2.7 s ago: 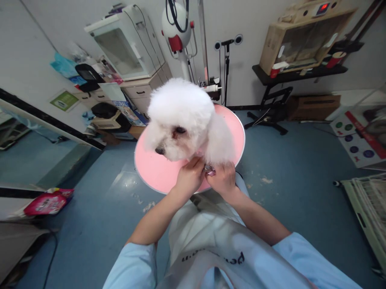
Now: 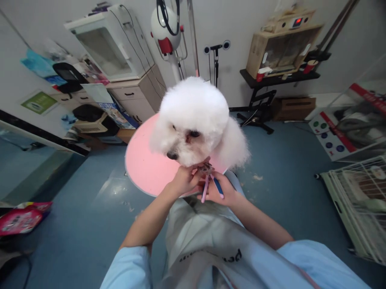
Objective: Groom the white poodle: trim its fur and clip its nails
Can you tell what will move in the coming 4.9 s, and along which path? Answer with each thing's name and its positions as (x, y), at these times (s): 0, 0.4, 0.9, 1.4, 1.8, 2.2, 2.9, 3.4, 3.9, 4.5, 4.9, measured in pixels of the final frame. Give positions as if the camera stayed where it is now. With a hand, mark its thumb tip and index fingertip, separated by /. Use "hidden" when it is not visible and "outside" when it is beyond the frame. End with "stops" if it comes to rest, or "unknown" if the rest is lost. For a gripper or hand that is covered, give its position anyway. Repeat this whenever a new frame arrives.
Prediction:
pink and blue nail clippers: hidden (215, 176) (214, 169) (213, 167) (214, 168) (219, 175) (210, 175) (214, 174) (208, 182) (205, 179) (211, 177)
white poodle: (198, 124) (194, 121) (193, 122) (195, 124) (195, 124) (195, 126) (195, 126) (195, 127) (200, 127) (202, 134) (204, 134)
left hand: (202, 170)/(207, 165) (206, 168)/(209, 162) (208, 170)/(211, 162) (211, 170)/(212, 170) (210, 169)/(213, 168) (208, 170)/(212, 166) (201, 177)/(206, 172) (203, 178)/(207, 173) (192, 173)/(196, 171) (199, 175)/(194, 175) (201, 173)/(197, 172)

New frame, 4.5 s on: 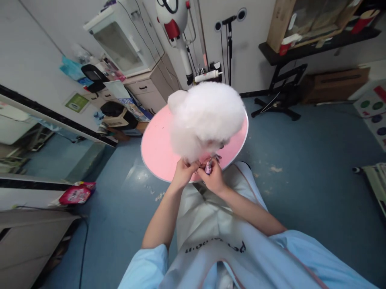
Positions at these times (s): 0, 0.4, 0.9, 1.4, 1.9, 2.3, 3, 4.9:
pink and blue nail clippers: (209, 166) (214, 165) (212, 177) (210, 177) (212, 176) (210, 171) (201, 159) hidden
white poodle: (204, 120) (208, 121) (213, 122) (209, 124) (209, 126) (202, 123) (194, 118) (184, 113)
left hand: (201, 162)/(198, 162) (204, 161)/(201, 160) (204, 172)/(200, 175) (204, 174)/(202, 177) (200, 172)/(197, 174) (191, 162)/(188, 159) (196, 155)/(196, 154) (196, 167)/(193, 178)
right hand: (199, 168)/(204, 166) (204, 166)/(210, 161) (206, 176)/(209, 173) (209, 173)/(211, 172) (209, 173)/(212, 171) (200, 170)/(204, 166) (196, 160)/(197, 161) unknown

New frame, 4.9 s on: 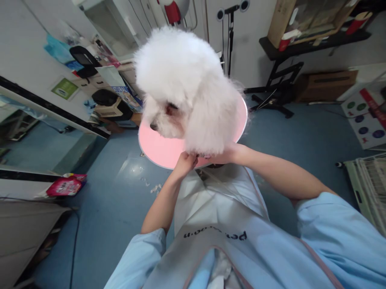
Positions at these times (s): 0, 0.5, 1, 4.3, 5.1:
pink and blue nail clippers: hidden hidden (257, 114) (254, 85) (249, 58)
white poodle: (188, 96) (189, 104) (181, 124) (193, 89) (190, 42)
left hand: (198, 151)/(194, 162) (187, 153)/(185, 156) (223, 137)/(223, 134) (247, 95)/(244, 96) (242, 51)/(243, 58)

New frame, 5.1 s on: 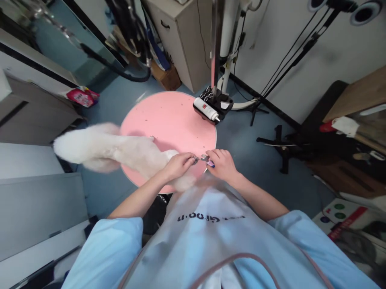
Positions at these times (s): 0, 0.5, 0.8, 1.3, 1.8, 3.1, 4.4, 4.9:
pink and blue nail clippers: (208, 161) (191, 166) (193, 168) (196, 170) (198, 164) (192, 170) (191, 174) (190, 175)
white poodle: (124, 153) (110, 155) (109, 153) (105, 159) (100, 165) (98, 165) (101, 166) (104, 167)
left hand: (194, 160)/(197, 161) (184, 167)/(187, 172) (184, 171)/(187, 174) (184, 171)/(186, 176) (183, 172)/(187, 174) (180, 169)/(183, 175) (181, 166)/(185, 167) (179, 172)/(185, 168)
right hand: (208, 163)/(205, 153) (196, 163)/(191, 157) (197, 165)/(193, 161) (198, 171)/(192, 160) (199, 168)/(195, 158) (196, 170)/(191, 159) (192, 176)/(188, 164) (189, 180)/(184, 175)

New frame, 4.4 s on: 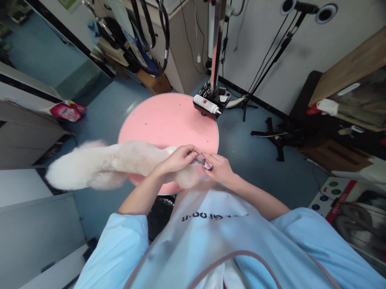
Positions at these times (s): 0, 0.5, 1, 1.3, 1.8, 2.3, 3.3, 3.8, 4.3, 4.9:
pink and blue nail clippers: (205, 164) (205, 164) (205, 163) (206, 162) (202, 157) (200, 158) (205, 158) (211, 173) (208, 180) (208, 173)
white poodle: (121, 161) (124, 162) (118, 161) (116, 161) (115, 159) (112, 159) (109, 160) (129, 158) (143, 155) (143, 153)
left hand: (197, 154)/(200, 156) (196, 160)/(200, 156) (196, 160)/(201, 157) (194, 155)/(198, 153) (196, 148)/(199, 148) (196, 149)/(198, 149) (194, 147)/(197, 148) (186, 178)/(184, 175) (194, 168)/(194, 172) (195, 170)/(196, 174)
right hand: (206, 166)/(200, 154) (204, 169)/(198, 165) (207, 167)/(200, 159) (206, 165)/(202, 154) (203, 159)/(201, 147) (202, 161)/(198, 149) (204, 161)/(201, 152) (210, 178)/(209, 174) (202, 180)/(204, 178) (201, 174)/(202, 172)

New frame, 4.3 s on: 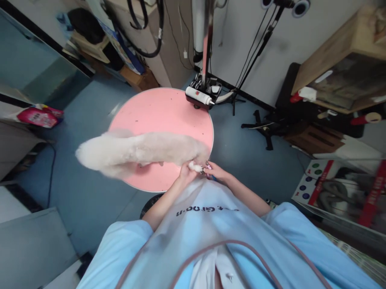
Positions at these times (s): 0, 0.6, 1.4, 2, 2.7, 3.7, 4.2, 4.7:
pink and blue nail clippers: (209, 169) (208, 162) (201, 161) (204, 158) (202, 161) (201, 160) (204, 157) (197, 157)
white poodle: (140, 150) (142, 145) (116, 146) stops
left hand: (194, 159)/(194, 163) (196, 159)/(197, 164) (195, 160)/(194, 160) (196, 160)/(193, 160) (194, 159)/(192, 163) (194, 156)/(194, 158) (193, 154)/(194, 157) (192, 157)/(196, 151)
right hand: (203, 170)/(204, 168) (202, 164)/(203, 162) (204, 164)/(199, 161) (205, 162)/(201, 159) (203, 163)/(197, 156) (201, 164)/(196, 157) (200, 160)/(199, 157) (199, 160)/(195, 153)

